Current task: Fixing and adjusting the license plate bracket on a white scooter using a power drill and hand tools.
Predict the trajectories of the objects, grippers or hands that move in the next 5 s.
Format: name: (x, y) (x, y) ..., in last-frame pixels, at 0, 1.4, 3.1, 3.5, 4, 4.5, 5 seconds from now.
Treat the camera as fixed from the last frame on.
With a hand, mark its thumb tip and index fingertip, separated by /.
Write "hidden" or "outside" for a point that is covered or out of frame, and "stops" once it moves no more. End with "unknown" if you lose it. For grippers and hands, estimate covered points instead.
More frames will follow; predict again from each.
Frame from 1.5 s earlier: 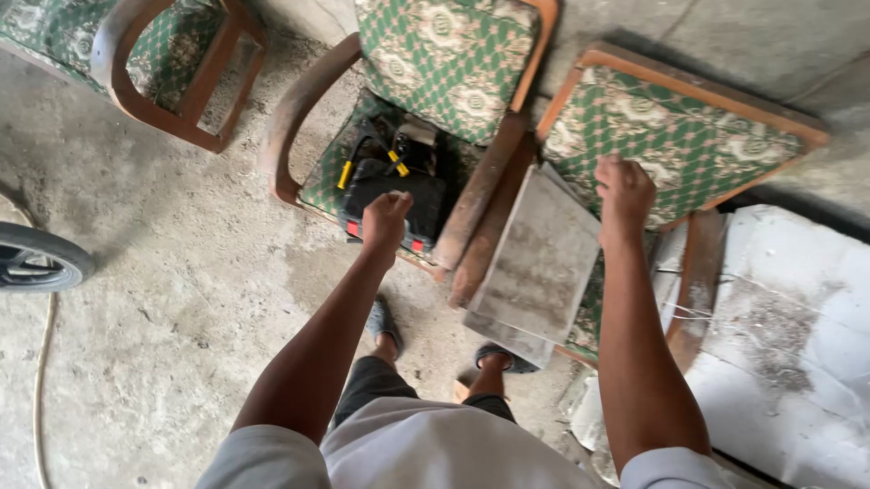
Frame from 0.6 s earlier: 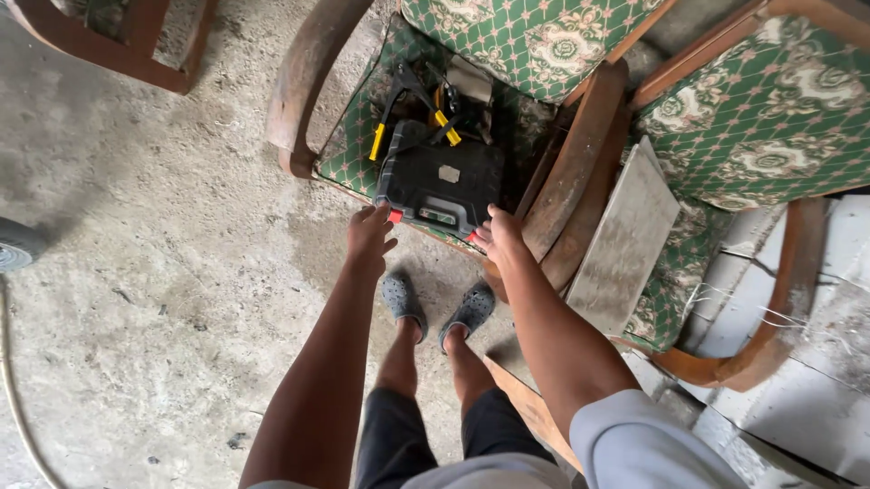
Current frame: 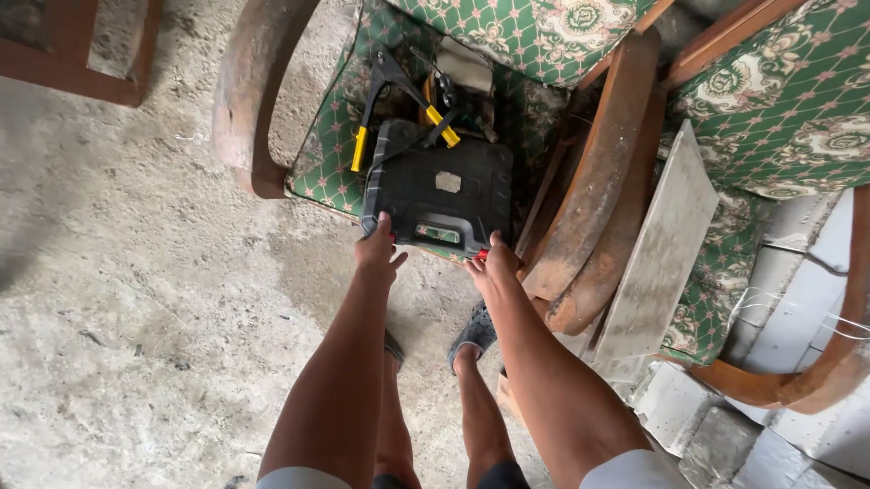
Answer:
black tool case with red latches: (439, 187) (489, 151) (492, 126) (486, 124) (483, 129) (487, 170) (337, 318)
metal ring wrench: hidden hidden (445, 209) (445, 204) (452, 202) (504, 226) (519, 206)
left hand: (386, 213)/(391, 230) (423, 145)/(424, 147) (456, 7)/(447, 20) (442, 26)/(444, 43) (455, 51)/(460, 53) (435, 163)/(439, 158) (411, 254)/(435, 245)
right hand: (496, 230)/(501, 252) (541, 207)/(530, 200) (466, 213)/(465, 214) (455, 215)/(466, 208) (462, 207)/(468, 207) (501, 229)/(490, 228) (511, 213)/(501, 214)

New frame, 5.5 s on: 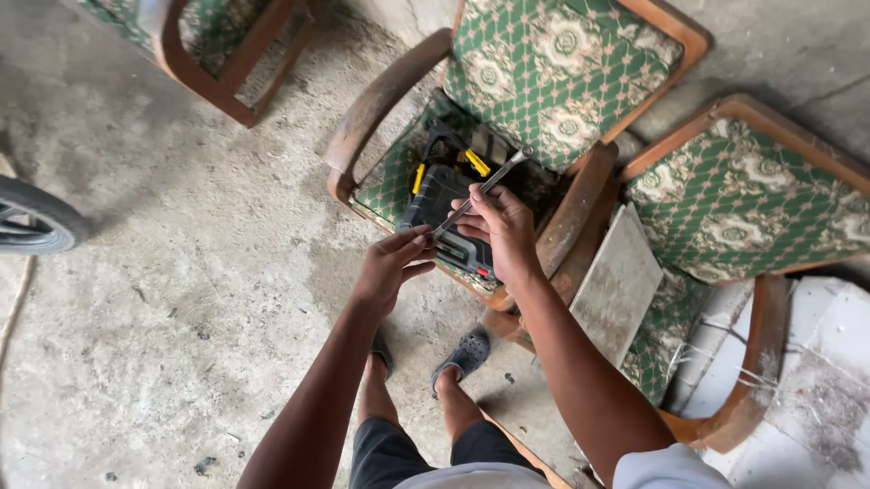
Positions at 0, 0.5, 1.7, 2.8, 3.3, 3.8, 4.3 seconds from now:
metal ring wrench: (476, 197) (291, 180) outside outside outside outside outside
left hand: (421, 238)/(431, 230) (273, 245)/(290, 240) outside outside outside outside outside
right hand: (477, 191)/(471, 197) (285, 148)/(270, 145) outside outside outside outside outside

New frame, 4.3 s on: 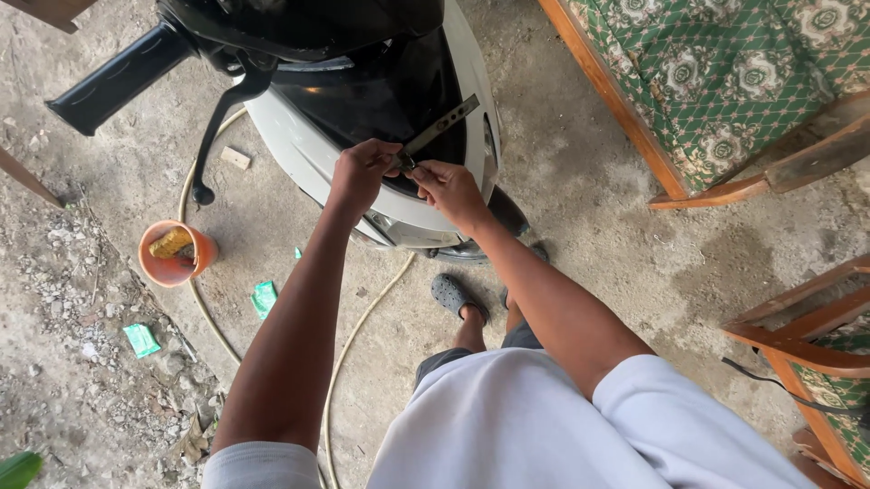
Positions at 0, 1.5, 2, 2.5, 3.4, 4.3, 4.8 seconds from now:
metal ring wrench: (432, 183) (437, 176) (444, 201) (437, 213) (445, 188) (440, 215) (456, 209)
left hand: (388, 157)/(397, 146) (378, 217)/(393, 220) (373, 173)/(371, 165) (398, 157)/(406, 146) (400, 163)/(407, 152) (393, 170)/(407, 151) (409, 166)/(430, 141)
right hand: (413, 172)/(406, 178) (389, 223)/(395, 220) (422, 177)/(422, 197) (423, 157)/(415, 181) (420, 168)/(433, 191) (426, 162)/(420, 186) (446, 150)/(441, 174)

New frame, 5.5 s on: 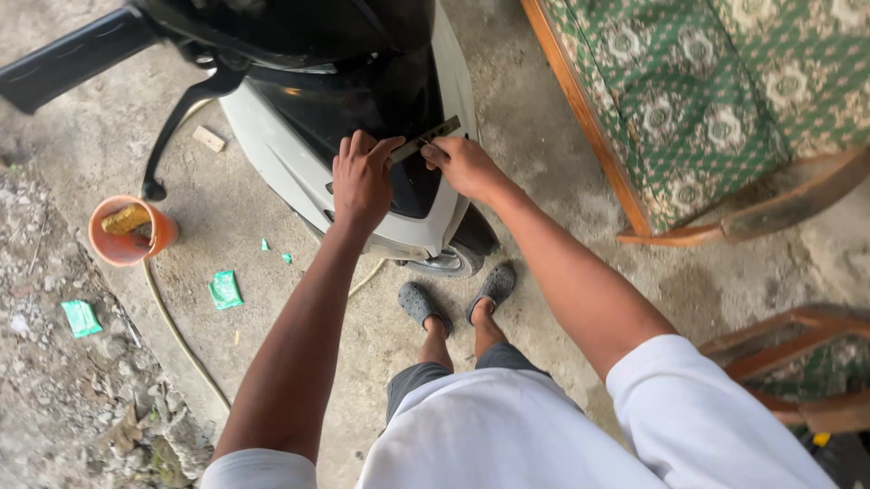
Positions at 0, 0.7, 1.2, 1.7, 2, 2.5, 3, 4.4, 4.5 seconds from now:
black tool case with red latches: (846, 465) (846, 465) (846, 465) (846, 465) (846, 465) (846, 465) (846, 465) outside outside
metal ring wrench: (451, 160) (467, 234) (518, 272) outside outside outside outside outside outside
left hand: (386, 163)/(402, 139) (379, 165)/(376, 165) (379, 163)/(387, 157) (813, 360)/(830, 312) outside outside outside outside outside
right hand: (422, 146)/(436, 167) (465, 160)/(458, 185) (540, 169)/(520, 186) outside outside outside outside outside outside

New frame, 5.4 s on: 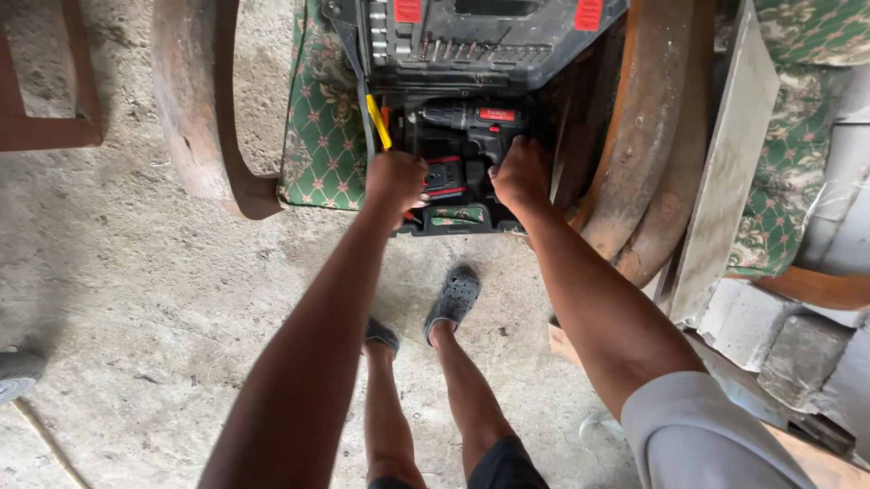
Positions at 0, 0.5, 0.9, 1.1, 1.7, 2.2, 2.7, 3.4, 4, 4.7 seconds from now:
metal ring wrench: (415, 152) (464, 146) (464, 146) (464, 146) (464, 146) (464, 146) (464, 146) (464, 146) hidden hidden
black and red cordless drill: (489, 126) (513, 130) (339, 168) (303, 229) (344, 315) (331, 345) outside outside outside outside
left hand: (425, 163)/(417, 178) (460, 158)/(457, 157) (290, 123)/(329, 122) (264, 168)/(294, 172) (367, 296)/(357, 291) (369, 317)/(349, 314) outside/(179, 470) outside outside outside
right hand: (488, 169)/(516, 142) (501, 179)/(507, 175) (365, 224)/(395, 185) (419, 154)/(419, 148) (411, 102)/(406, 90) (406, 167)/(409, 150) (106, 349)/(63, 320) unknown

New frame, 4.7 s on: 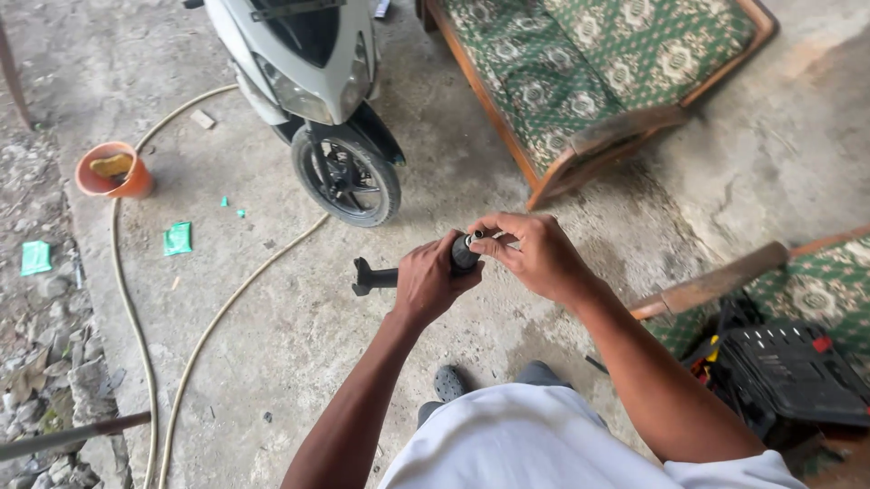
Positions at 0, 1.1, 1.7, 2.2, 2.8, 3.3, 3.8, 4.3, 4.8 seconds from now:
black and red cordless drill: (435, 265) (327, 4) (330, 11) outside outside (344, 4) (343, 1) (355, 3) (419, 28)
small metal socket bit: (474, 238) outside outside outside outside outside outside outside outside
left hand: (480, 270)/(462, 245) (363, 4)/outside outside outside (358, 4)/outside (363, 2)/outside (362, 2)/outside (379, 2)/outside (435, 34)/(443, 9)
right hand: (474, 247)/(473, 231) outside outside outside outside outside outside outside outside

